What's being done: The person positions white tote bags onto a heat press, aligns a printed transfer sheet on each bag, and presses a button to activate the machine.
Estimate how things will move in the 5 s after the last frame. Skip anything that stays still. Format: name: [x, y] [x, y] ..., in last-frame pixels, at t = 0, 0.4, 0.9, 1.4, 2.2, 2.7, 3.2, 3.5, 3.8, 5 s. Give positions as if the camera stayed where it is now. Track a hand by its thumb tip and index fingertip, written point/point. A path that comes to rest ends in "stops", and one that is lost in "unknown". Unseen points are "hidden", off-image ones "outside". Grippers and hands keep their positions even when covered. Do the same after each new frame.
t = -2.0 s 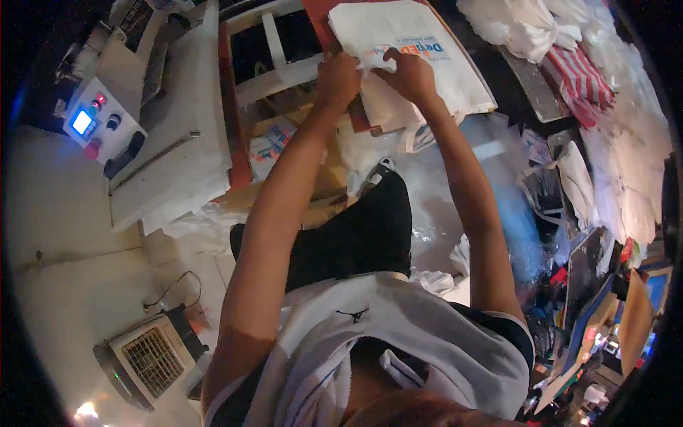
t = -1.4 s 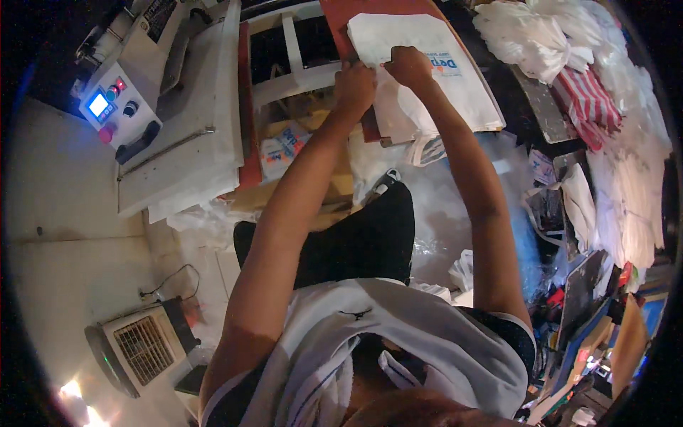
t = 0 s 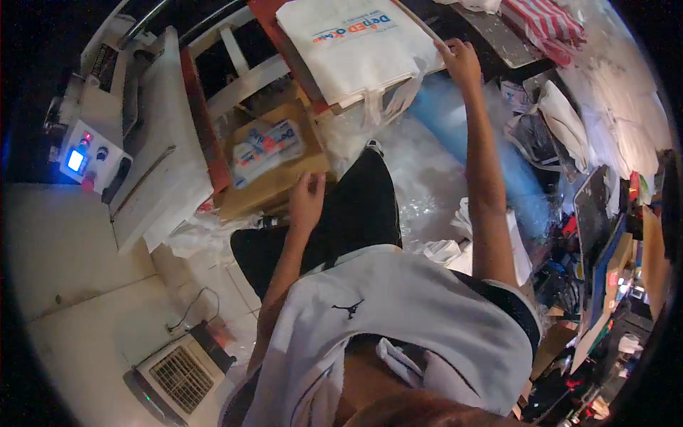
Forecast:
white tote bag: hidden hidden hidden [450, 296] [513, 220] [403, 37] [369, 43] [361, 43] [353, 42] [355, 37]
left hand: [325, 178]/[323, 173] [336, 200]/[336, 195] [305, 234]/[308, 234] [307, 228]/[310, 227] [403, 185]/[431, 216] [341, 17]/[333, 31] [316, 39]/[307, 42] [310, 35]/[298, 35] [294, 31]/[277, 35] [258, 173]/[262, 166]
right hand: [445, 50]/[452, 51] [451, 106]/[467, 103] [438, 288]/[438, 297] [436, 279]/[447, 277] [563, 198]/[563, 179] [504, 95]/[508, 93] [469, 49]/[482, 63] [449, 56]/[459, 58] [444, 54]/[454, 56] [295, 155]/[300, 153]

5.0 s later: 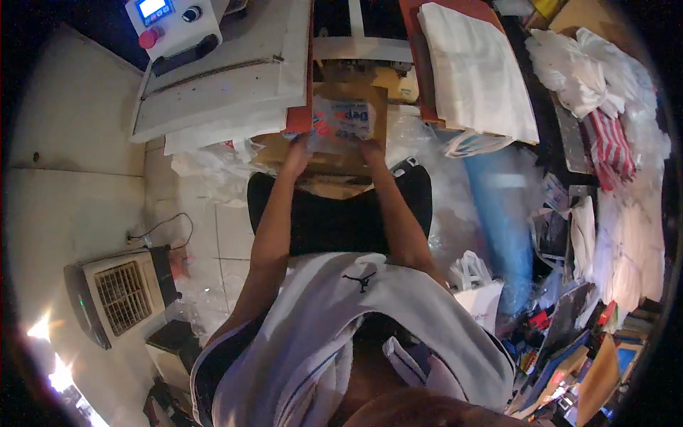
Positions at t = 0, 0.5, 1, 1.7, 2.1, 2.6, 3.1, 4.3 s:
heat press head with control box: [213, 48] [213, 48] [213, 48] [213, 48] [213, 48] [221, 25] [271, 16] [473, 22]
clear logo transfer sheet: [339, 123] [413, 68] [474, 59] [479, 63] [480, 62] [481, 61] [496, 66] hidden
left hand: [307, 133]/[312, 128] [280, 130]/[274, 126] [472, 96]/[473, 85] [465, 107]/[470, 97] [453, 107]/[460, 92] [157, 69]/[155, 60] [218, 43]/[215, 31] [178, 88]/[179, 89]
right hand: [356, 135]/[358, 136] [447, 74]/[446, 59] [489, 74]/[490, 69] [461, 63]/[482, 58] [464, 60]/[485, 57] [470, 59]/[490, 60] [539, 90]/[538, 90] [513, 51]/[509, 43]

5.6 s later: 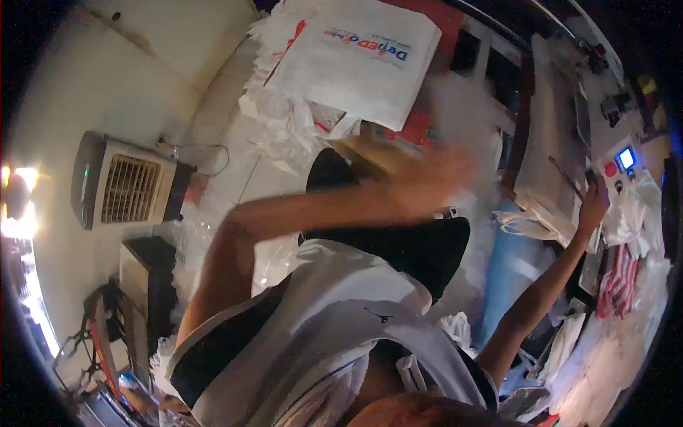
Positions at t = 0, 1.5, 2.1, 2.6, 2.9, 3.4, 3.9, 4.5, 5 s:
white tote bag: hidden hidden hidden [533, 325] [487, 314] [383, 60] [347, 56] [368, 53] [354, 59]
clear logo transfer sheet: hidden hidden hidden hidden hidden hidden hidden [444, 146] [427, 146]
left hand: [441, 179]/[447, 167] [411, 230]/[412, 228] [403, 217]/[404, 220] [454, 252]/[450, 266] [444, 149]/[454, 142] [285, 68]/[275, 60] [278, 73]/[270, 70] [275, 69]/[269, 65] [322, 121]/[320, 114]
right hand: [594, 181]/[598, 174] [484, 298]/[485, 300] [393, 351]/[394, 353] [506, 318]/[509, 303] [490, 278]/[509, 237] [427, 86]/[440, 78] [397, 71]/[414, 67] [438, 157]/[451, 158] [453, 170]/[458, 171]

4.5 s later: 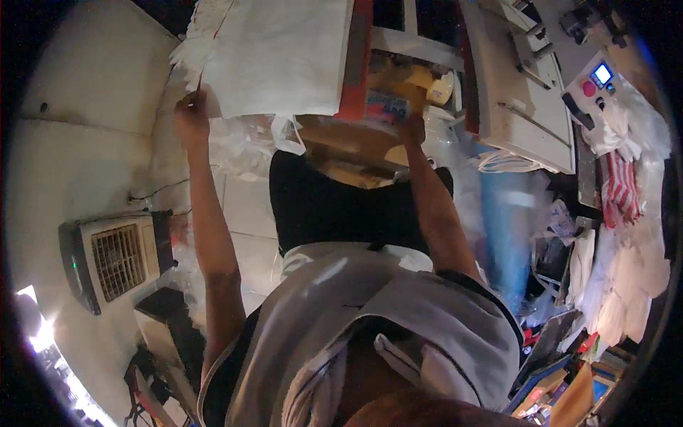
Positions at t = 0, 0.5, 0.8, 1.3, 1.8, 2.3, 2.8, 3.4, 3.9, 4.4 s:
heat press head with control box: [539, 85] [539, 85] [539, 85] [539, 85] [539, 85] [539, 85] [526, 66] [516, 51] [497, 43] [427, 43]
white tote bag: [277, 48] [261, 63] stops
clear logo transfer sheet: [390, 107] [372, 113] [410, 144] [307, 18] [271, 39] [269, 45] [277, 41] [268, 42] [268, 47] [270, 51]
left hand: [194, 103]/[186, 102] [251, 139]/[247, 132] [379, 154]/[418, 167] [242, 42]/[223, 29] [201, 40]/[197, 39] [283, 56]/[255, 38] [285, 47]/[258, 30] [283, 50]/[260, 37] [280, 53]/[260, 43] [349, 202]/[348, 196]
right hand: [387, 119]/[400, 116] [407, 126]/[412, 126] [427, 139]/[429, 130] [354, 32]/[352, 23] [308, 38]/[307, 35] [395, 44]/[402, 31] [559, 93]/[564, 89] [538, 86]/[544, 81] [511, 66]/[523, 64] [416, 40]/[426, 33]

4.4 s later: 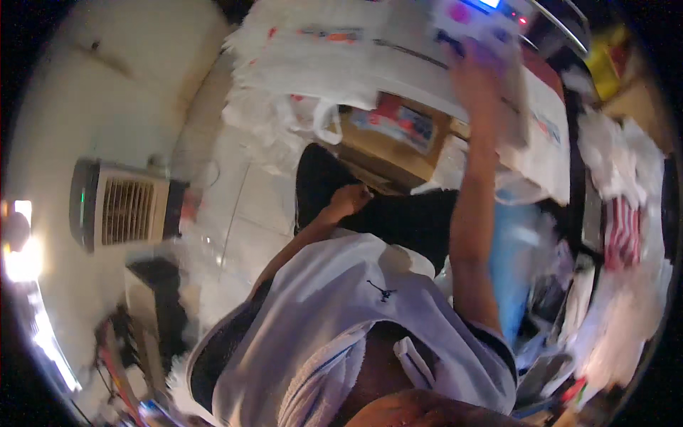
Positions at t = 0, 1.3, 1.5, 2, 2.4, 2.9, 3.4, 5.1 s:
heat press head with control box: [448, 48] [370, 9] [395, 19] stops
clear logo transfer sheet: hidden [535, 112] [535, 112] [535, 112] [528, 110] [531, 108] [537, 113] [583, 224]
left hand: [367, 196]/[367, 191] [376, 185]/[377, 180] [439, 137]/[441, 126] [491, 114]/[489, 94] [492, 117]/[490, 95] [495, 118]/[492, 95] [493, 118]/[491, 97] [509, 120]/[510, 100]
right hand: [442, 47]/[453, 45] [290, 8]/[293, 5] [385, 28]/[386, 22] [499, 100]/[510, 104] [504, 103]/[514, 105] [512, 104]/[511, 102] [507, 99]/[511, 100] [577, 270]/[572, 271]

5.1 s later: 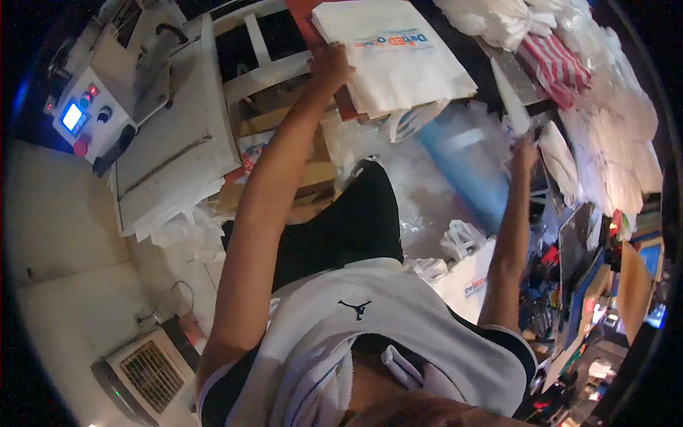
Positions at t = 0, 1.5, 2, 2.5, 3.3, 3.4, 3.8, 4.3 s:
white tote bag: hidden [434, 279] [553, 186] [414, 57] [397, 59] [392, 59] [375, 56] [375, 56]
left hand: [368, 68]/[356, 48] [394, 212]/[394, 204] [466, 186]/[485, 199] [378, 72]/[367, 77] [352, 82]/[336, 81] [353, 80]/[337, 80] [268, 156]/[259, 156] [256, 177]/[244, 175]
right hand: [536, 142]/[532, 147] [474, 240]/[472, 236] [595, 296]/[590, 298] [497, 122]/[495, 118] [454, 125]/[464, 118] [450, 118]/[462, 109] [406, 68]/[420, 51] [347, 56]/[357, 37]

